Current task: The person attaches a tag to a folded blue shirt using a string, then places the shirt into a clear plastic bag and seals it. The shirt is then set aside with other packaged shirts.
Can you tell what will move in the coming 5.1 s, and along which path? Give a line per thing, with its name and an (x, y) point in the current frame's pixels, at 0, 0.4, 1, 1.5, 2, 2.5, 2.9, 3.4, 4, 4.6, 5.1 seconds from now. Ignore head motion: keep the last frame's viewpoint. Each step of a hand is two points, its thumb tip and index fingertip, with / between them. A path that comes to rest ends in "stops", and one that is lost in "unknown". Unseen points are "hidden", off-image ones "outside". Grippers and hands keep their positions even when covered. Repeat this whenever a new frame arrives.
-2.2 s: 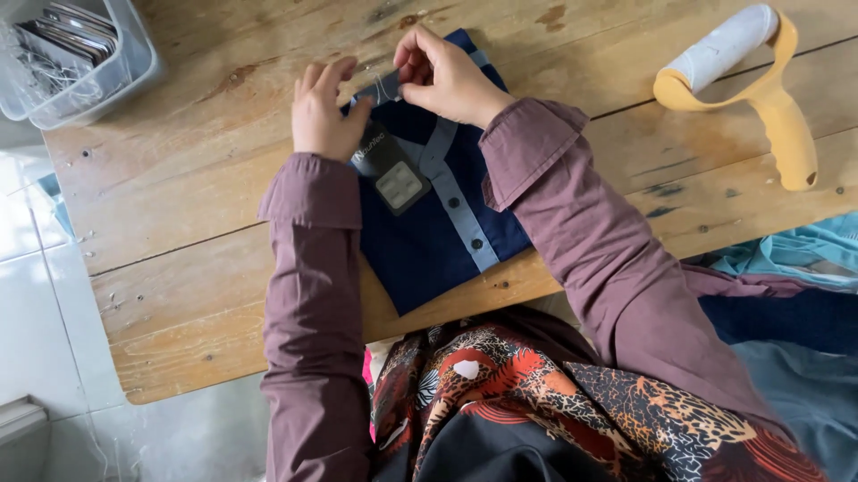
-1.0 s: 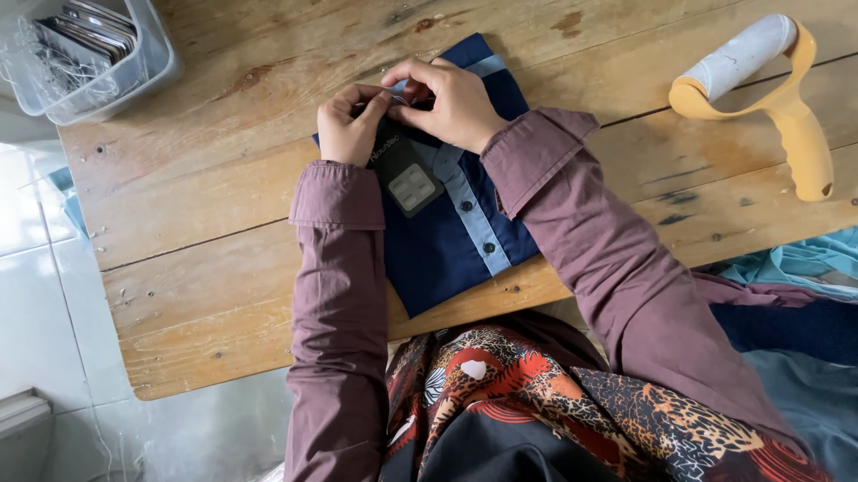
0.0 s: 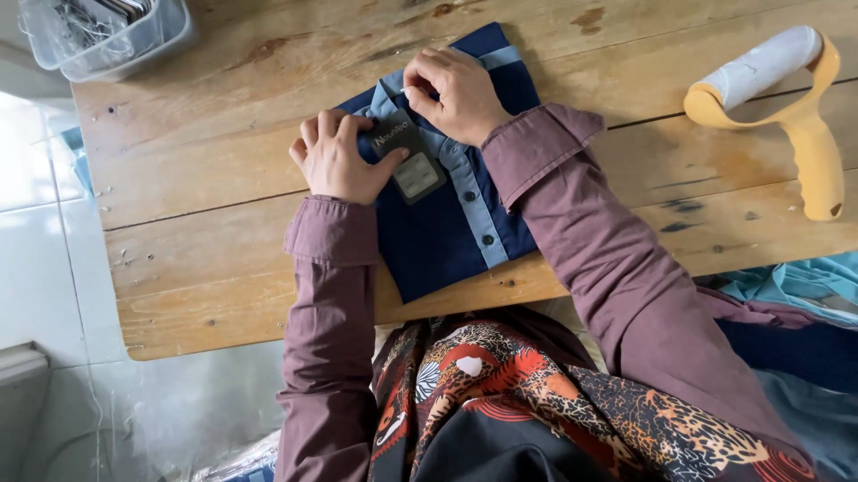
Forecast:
cardboard hang tag: (408, 158) (384, 117) (396, 117) (396, 121) (396, 121) (400, 123) (406, 118) (416, 118) (399, 123) (428, 138) (428, 138)
white tag string: (405, 91) (403, 82) (413, 81) (415, 88) (402, 80) (412, 80) (407, 79) (400, 79) (399, 78) (408, 97) (422, 109)
left hand: (407, 155)/(369, 128) (372, 104)/(358, 86) (397, 83)/(396, 83) (390, 87)/(390, 77) (390, 84)/(393, 77) (396, 83)/(400, 81) (384, 87)/(398, 81) (398, 87)/(399, 85) (390, 91)/(393, 88) (392, 93)/(393, 93) (426, 119)/(417, 103)
right hand: (410, 87)/(414, 91) (409, 87)/(412, 86) (407, 82)/(410, 81) (403, 89)/(398, 77) (405, 81)/(411, 81) (409, 77)/(414, 77) (407, 80)/(411, 76) (404, 82)/(405, 80) (404, 82)/(400, 68) (442, 105)/(429, 74) (439, 107)/(432, 81)

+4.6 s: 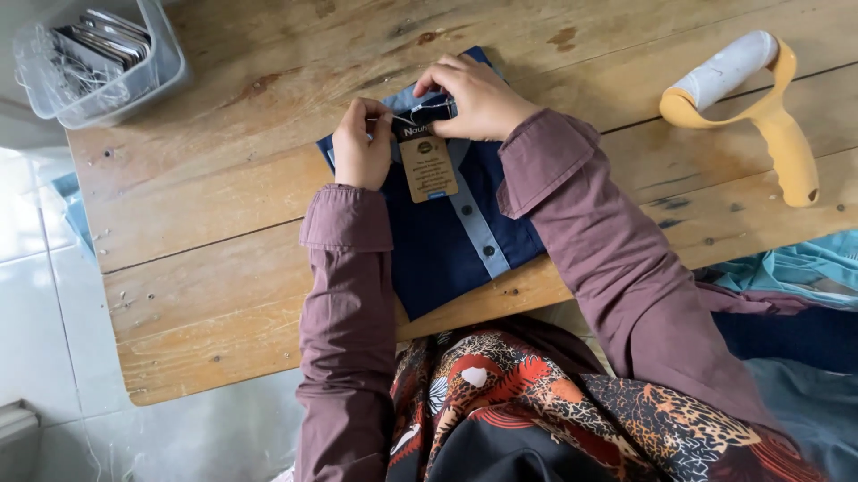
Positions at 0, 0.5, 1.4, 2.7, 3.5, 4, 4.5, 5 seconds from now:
cardboard hang tag: (425, 161) (425, 161) (425, 161) (425, 161) (425, 161) (425, 161) (425, 161) (416, 140)
white tag string: (401, 119) (415, 130) (392, 122) (409, 98) (378, 77) (387, 56) (403, 95) (406, 91)
left hand: (385, 117)/(386, 117) (420, 139)/(409, 125) (370, 103)/(370, 111) (402, 111)/(409, 99) (385, 106)/(397, 88) (405, 79)/(407, 72) (410, 85)/(416, 83) (403, 79)/(401, 76)
right hand: (434, 125)/(419, 96) (431, 126)/(423, 103) (429, 108)/(429, 107) (394, 37)/(394, 41) (442, 95)/(445, 91) (396, 53)/(400, 52) (405, 65)/(384, 65) (422, 66)/(408, 59)

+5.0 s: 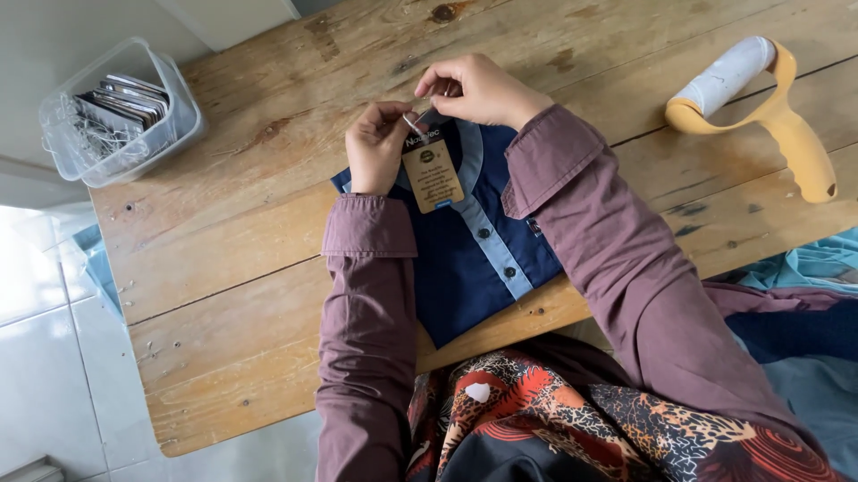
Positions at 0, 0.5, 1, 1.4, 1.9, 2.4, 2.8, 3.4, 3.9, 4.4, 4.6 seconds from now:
white tag string: (417, 125) (406, 132) (415, 126) (410, 123) (419, 116) (418, 117) (421, 135) (426, 142) (426, 133) (417, 135) (415, 126)
left hand: (413, 114)/(411, 111) (412, 116)/(390, 105) (406, 113)/(383, 94) (406, 110)/(379, 85) (417, 134)/(407, 125) (428, 139)/(421, 140) (411, 143)/(411, 150) (422, 140)/(425, 144) (431, 140)/(429, 133) stops
right hand: (431, 100)/(417, 95) (422, 129)/(412, 115) (425, 128)/(418, 125) (424, 131)/(421, 130) (428, 129)/(423, 131) (426, 128)/(425, 131) (430, 130)/(427, 127) (435, 120)/(435, 123) (428, 136)/(438, 136) (440, 140)/(422, 129) (435, 135)/(429, 127)

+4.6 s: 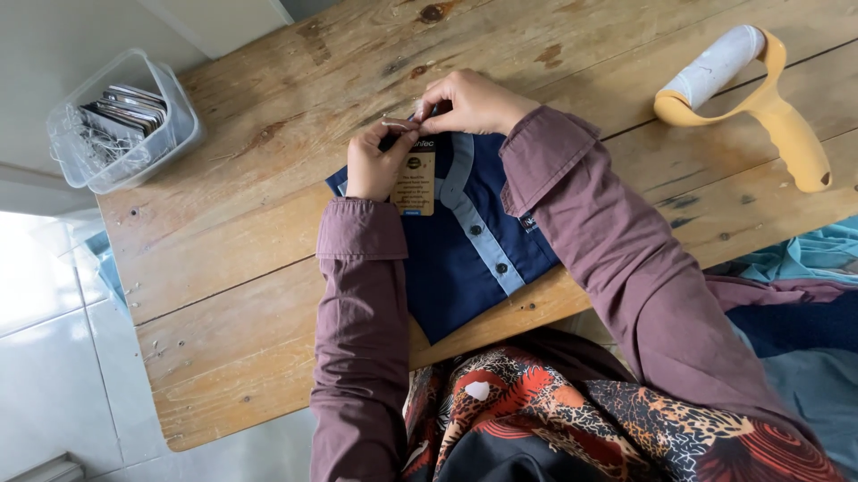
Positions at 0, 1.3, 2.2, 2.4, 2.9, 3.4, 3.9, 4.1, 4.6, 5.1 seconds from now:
cardboard hang tag: (416, 178) (438, 172) (433, 179) (430, 178) (431, 173) (434, 174) (428, 171) (436, 164) (439, 156) (438, 185)
white tag string: (402, 123) (411, 135) (413, 135) (415, 133) (414, 124) (414, 130) (409, 127) (412, 120) (421, 121) (414, 142)
left hand: (416, 132)/(416, 127) (408, 135)/(409, 134) (405, 128)/(410, 134) (405, 130)/(413, 125) (404, 124)/(408, 124) (411, 125)/(413, 127) (407, 123)/(407, 125) (404, 129)/(403, 128) (408, 131)/(408, 133) (406, 178)/(353, 123)
right hand: (422, 132)/(416, 124) (420, 135)/(413, 125) (413, 130)/(416, 126) (417, 128)/(422, 129) (414, 123)/(410, 118) (421, 127)/(414, 119) (422, 120)/(421, 119) (425, 110)/(426, 112) (427, 108)/(430, 108) (435, 102)/(422, 61)

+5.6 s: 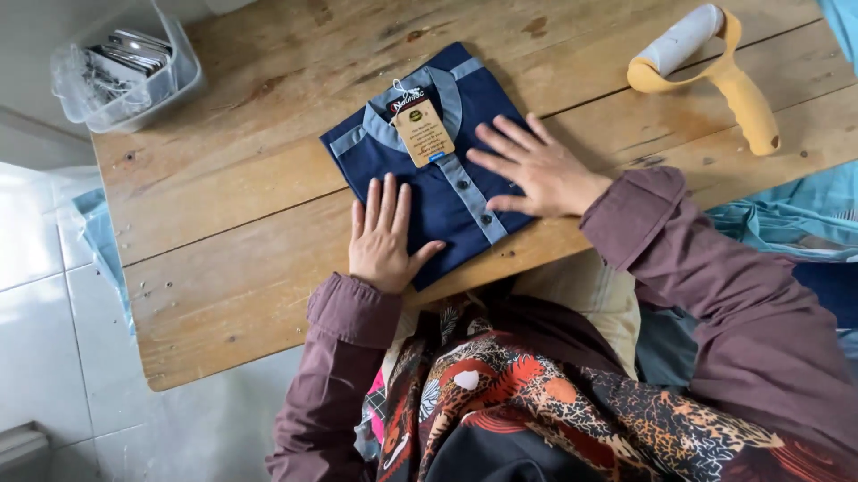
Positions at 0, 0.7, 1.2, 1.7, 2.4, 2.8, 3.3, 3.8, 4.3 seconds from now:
folded navy blue shirt: (440, 167) (465, 117) (702, 114) stops
clear plastic bag: hidden hidden hidden (290, 290) (283, 276) (311, 289) (438, 154) (450, 106) (453, 110)
left hand: (443, 247)/(404, 189) (494, 223)/(455, 168) (376, 309)/(331, 295) (413, 336)/(385, 315) (398, 315)/(354, 310) (386, 306)/(367, 298) (370, 279)/(315, 241) (438, 207)/(407, 162) (441, 217)/(416, 161)
right hand: (488, 202)/(471, 150) (508, 161)/(489, 123) (401, 338)/(363, 317) (366, 256)/(351, 235) (356, 250)/(338, 238) (368, 284)/(348, 272) (605, 38)/(592, 30) (587, 131)/(613, 82) (517, 194)/(511, 139)

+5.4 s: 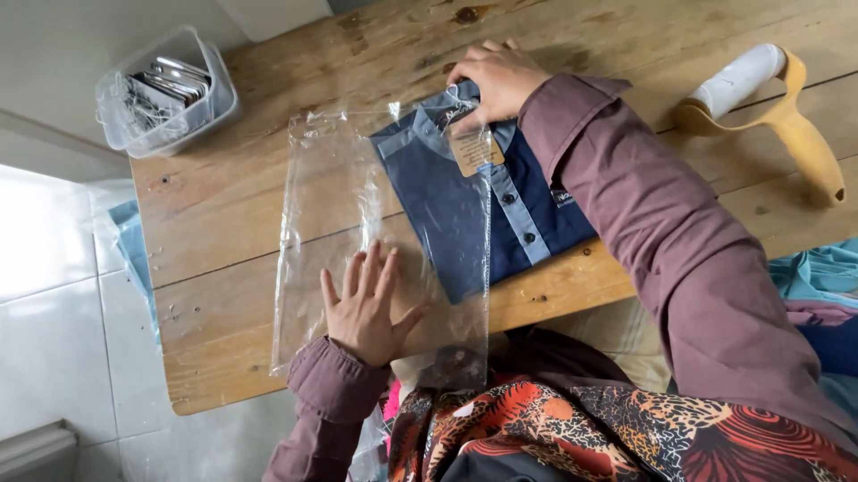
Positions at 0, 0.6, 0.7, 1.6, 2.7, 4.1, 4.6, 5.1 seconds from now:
folded navy blue shirt: (485, 187) (576, 74) (569, 84) (510, 167) (511, 162) (613, 238) (602, 256) (567, 192)
cardboard hang tag: (473, 143) (608, 28) hidden hidden hidden hidden hidden hidden
clear plastic bag: (385, 248) (455, 220) (481, 202) (497, 197) (497, 197) (449, 172) (472, 181) (493, 189)
left hand: (427, 309)/(395, 250) (414, 296)/(449, 233) (412, 250)/(463, 213) (449, 192)/(439, 139) (495, 237)/(468, 163) (536, 270)/(517, 236) (503, 246)/(502, 255) (533, 248)/(523, 259)
right hand: (453, 141)/(450, 85) (561, 57)/(585, 29) unknown

